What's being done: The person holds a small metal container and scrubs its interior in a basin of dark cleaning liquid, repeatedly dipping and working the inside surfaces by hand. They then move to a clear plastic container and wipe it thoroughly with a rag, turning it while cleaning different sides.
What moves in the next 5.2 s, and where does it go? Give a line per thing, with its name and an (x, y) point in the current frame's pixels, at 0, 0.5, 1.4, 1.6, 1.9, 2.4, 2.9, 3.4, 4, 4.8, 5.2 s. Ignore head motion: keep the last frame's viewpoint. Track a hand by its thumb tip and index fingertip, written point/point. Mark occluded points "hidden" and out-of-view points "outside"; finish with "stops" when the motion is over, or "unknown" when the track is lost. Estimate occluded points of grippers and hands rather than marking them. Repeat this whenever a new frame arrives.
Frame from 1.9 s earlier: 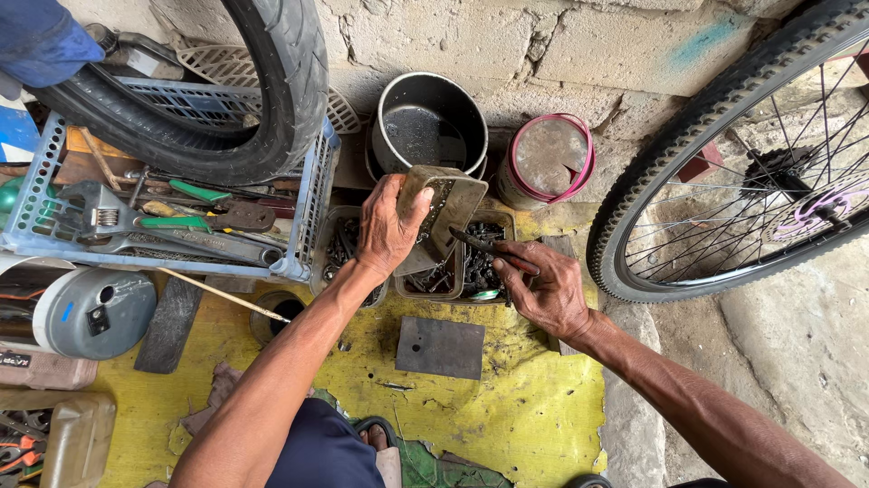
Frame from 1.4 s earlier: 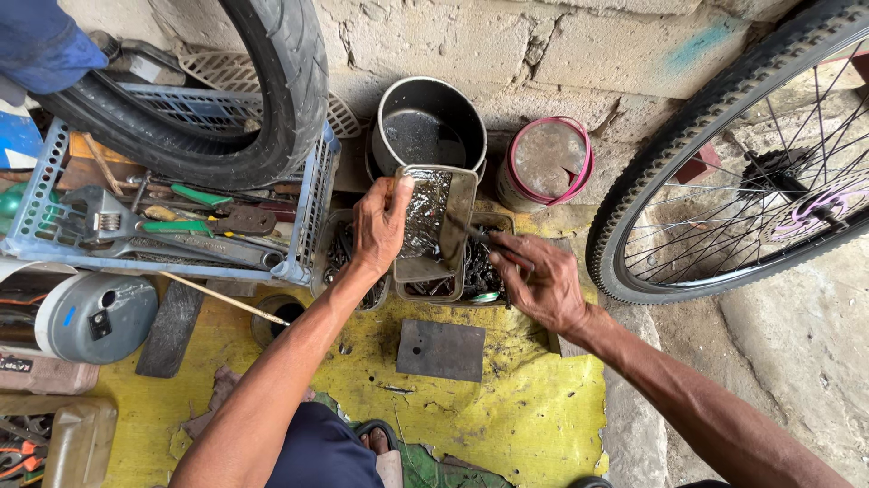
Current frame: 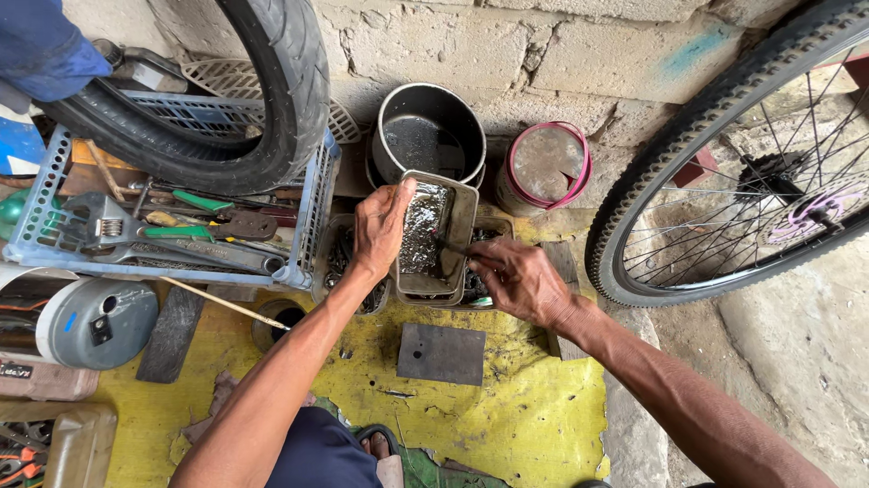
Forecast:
grimy rectangular plastic container: (434, 233) (443, 238) (449, 237) (445, 233) (439, 233) (442, 235) (440, 232) (445, 239) (440, 233) (440, 231) (452, 242)
small brush with red handle: (474, 255) (488, 230) (467, 232) (467, 264) (482, 254) (470, 266) (486, 240) (488, 226) (471, 253) (498, 236) (490, 231)
left hand: (409, 184)/(415, 204) (414, 185)/(421, 208) (419, 185)/(430, 212) (413, 181)/(425, 195) (409, 184)/(420, 187) (413, 182)/(423, 202) (406, 183)/(413, 195) (419, 188)/(423, 210) (408, 182)/(415, 200) (409, 184)/(413, 197) (431, 195)/(428, 200)
right hand: (475, 264)/(468, 249) (489, 242)/(486, 222) (472, 245)/(466, 226) (462, 273)/(455, 258) (475, 259)/(464, 250) (467, 271)/(457, 266) (500, 243)/(495, 230) (498, 247)/(491, 224) (482, 259)/(467, 245) (497, 244)/(488, 226) (500, 236)/(491, 222)

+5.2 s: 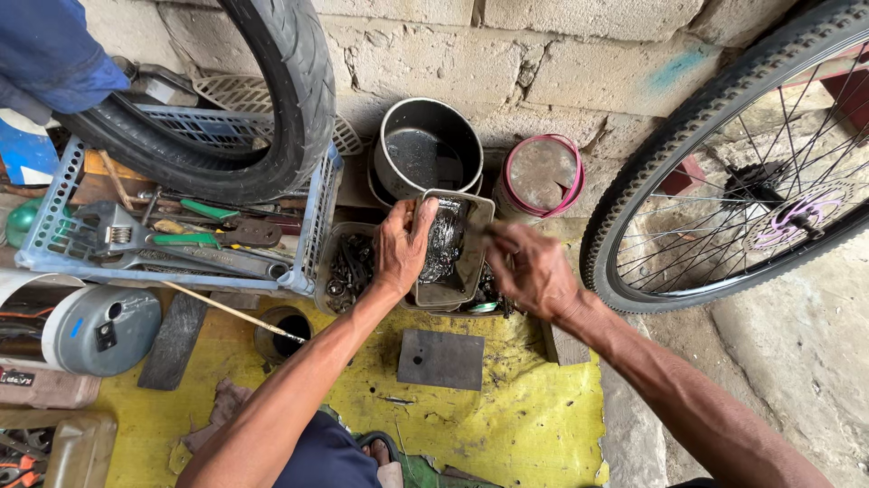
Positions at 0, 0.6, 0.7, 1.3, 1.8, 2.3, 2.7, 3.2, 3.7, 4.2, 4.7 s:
grimy rectangular plastic container: (451, 248) (448, 250) (451, 255) (449, 252) (427, 121) (422, 111) (422, 135) (425, 149) (416, 153) (396, 127) (408, 150)
small brush with red handle: (487, 237) (482, 253) (487, 228) (476, 255) (480, 137) (469, 138) (447, 158) (459, 160) (443, 178) (454, 191) (438, 150)
left hand: (431, 202)/(427, 209) (424, 207)/(423, 211) (426, 213)/(429, 223) (422, 206)/(430, 202) (406, 87)/(397, 80) (421, 95)/(388, 71) (418, 129)/(389, 99) (405, 132)/(391, 104) (391, 129)/(378, 104) (389, 123)/(356, 96) (389, 131)/(368, 110)
right hand: (497, 242)/(488, 229) (484, 255)/(479, 242) (491, 247)/(491, 229) (475, 263)/(464, 246) (485, 147)/(486, 124) (478, 152)/(481, 137) (451, 167)/(453, 156) (461, 164)/(457, 148) (449, 181)/(447, 169) (456, 193)/(456, 185) (447, 155)/(446, 147)

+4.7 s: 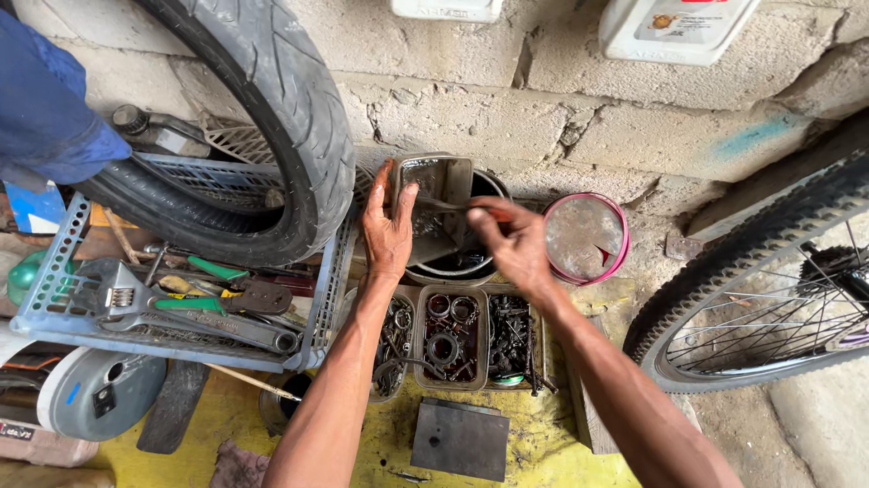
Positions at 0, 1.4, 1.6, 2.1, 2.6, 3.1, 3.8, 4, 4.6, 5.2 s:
grimy rectangular plastic container: (432, 206) (419, 205) (421, 209) (429, 209) (433, 216) (435, 218) (441, 219) (440, 220) (451, 199) (456, 198)
small brush with red handle: (464, 209) (448, 250) (463, 236) (457, 232) (462, 248) (484, 229) (482, 220) (478, 228) (471, 228) (463, 235)
left hand: (412, 187)/(390, 162) (389, 184)/(367, 155) (392, 186)/(371, 157) (401, 188)/(383, 158) (409, 189)/(393, 160) (416, 190)/(396, 158) (427, 199)/(407, 164) (421, 197)/(401, 163) (433, 191)/(415, 150) (439, 194)/(422, 152)
right hand: (474, 216)/(473, 204) (451, 253)/(449, 243) (465, 239)/(464, 231) (464, 242)/(466, 231) (460, 251)/(456, 240) (478, 231)/(472, 218) (483, 228)/(482, 209) (480, 240)/(479, 222) (470, 235)/(470, 221) (463, 244)/(462, 225)

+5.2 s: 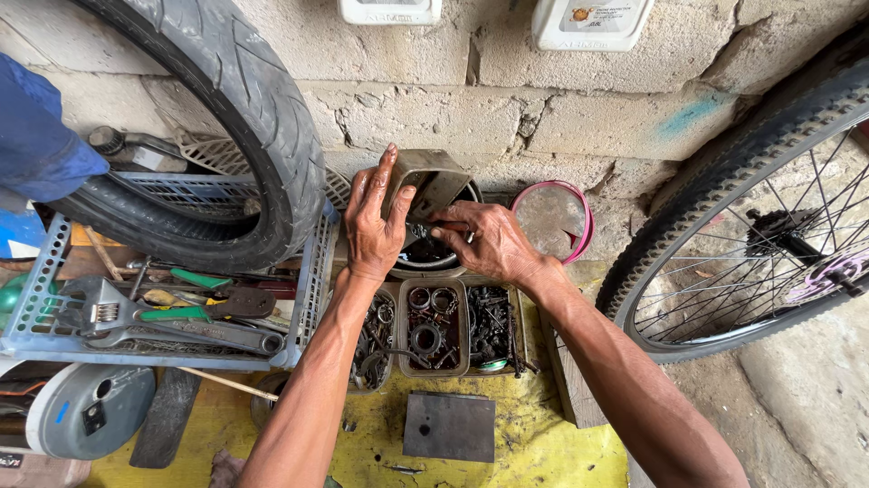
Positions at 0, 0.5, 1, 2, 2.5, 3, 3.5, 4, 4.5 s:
grimy rectangular plastic container: (426, 191) (419, 191) (422, 187) (434, 193) (430, 191) (415, 184) (415, 189) (412, 186) (405, 198)
small brush with red handle: (437, 226) (434, 227) (441, 218) (447, 221) (447, 221) (459, 236) (473, 202) (451, 227) (455, 222)
left hand: (410, 189)/(391, 150) (398, 183)/(378, 146) (403, 185)/(382, 146) (418, 192)/(402, 153) (414, 191)/(396, 150) (406, 185)/(382, 148) (403, 182)/(380, 147) (392, 176)/(370, 142) (372, 175)/(356, 143)
right hand: (437, 235)/(436, 217) (440, 234)/(430, 224) (442, 227)/(440, 211) (451, 231)/(447, 217) (450, 230)/(445, 221) (475, 245)/(461, 241) (477, 203)/(476, 199) (456, 230)/(458, 221) (458, 218)/(453, 216)

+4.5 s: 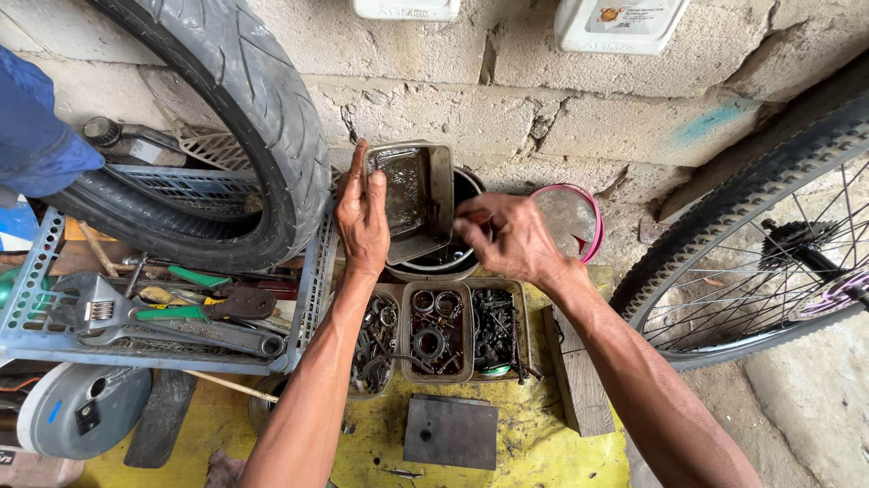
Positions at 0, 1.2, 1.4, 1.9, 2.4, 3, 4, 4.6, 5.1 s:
grimy rectangular plastic container: (410, 199) (437, 213) (431, 211) (427, 210) (428, 215) (422, 212) (420, 212) (422, 209) (439, 201)
small brush with red handle: (462, 225) (458, 196) (474, 194) (466, 223) (458, 234) (462, 225) (441, 242) (439, 250) (451, 245)
left hand: (377, 175)/(362, 141) (407, 180)/(399, 150) (403, 179)/(391, 149) (393, 178)/(383, 148) (401, 179)/(390, 151) (394, 179)/(382, 149) (388, 180)/(378, 148) (392, 180)/(378, 145) (419, 191)/(406, 153)
right hand: (465, 221)/(459, 219) (464, 214)/(460, 190) (478, 207)/(473, 188) (467, 220)/(454, 207) (446, 244)/(440, 227) (465, 229)/(461, 214) (444, 256)/(439, 238) (438, 255)/(436, 241) (455, 254)/(452, 237)

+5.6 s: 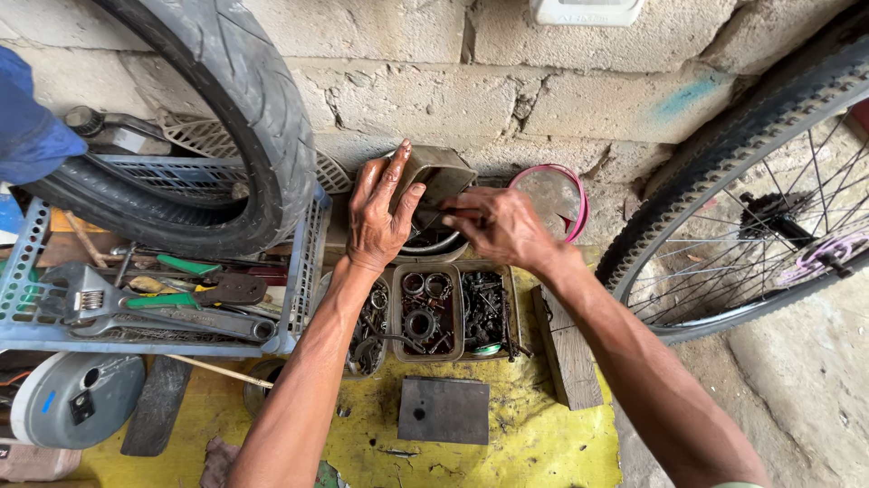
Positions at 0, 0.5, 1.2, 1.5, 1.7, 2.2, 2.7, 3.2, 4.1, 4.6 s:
grimy rectangular plastic container: (434, 186) (430, 181) (429, 174) (427, 177) (427, 179) (420, 190) (427, 188) (414, 186) (401, 186) (402, 188)
small brush with red handle: (447, 211) (443, 224) (466, 280) (463, 282) (468, 285) (487, 209) (462, 224) (447, 227) (446, 188) (444, 234)
left hand: (420, 185)/(407, 144) (425, 184)/(408, 141) (429, 180)/(407, 137) (427, 180)/(406, 138) (422, 177)/(400, 135) (399, 163)/(376, 131) (403, 160)/(380, 127) (387, 160)/(366, 128) (362, 157)/(350, 127) (366, 157)/(356, 127)
right hand: (453, 220)/(448, 209) (445, 238)/(445, 224) (467, 292)/(470, 294) (468, 291)/(454, 287) (472, 291)/(477, 295) (483, 211)/(480, 205) (466, 227)/(460, 217) (452, 234)/(450, 223) (459, 205)/(457, 188) (448, 240)/(441, 223)

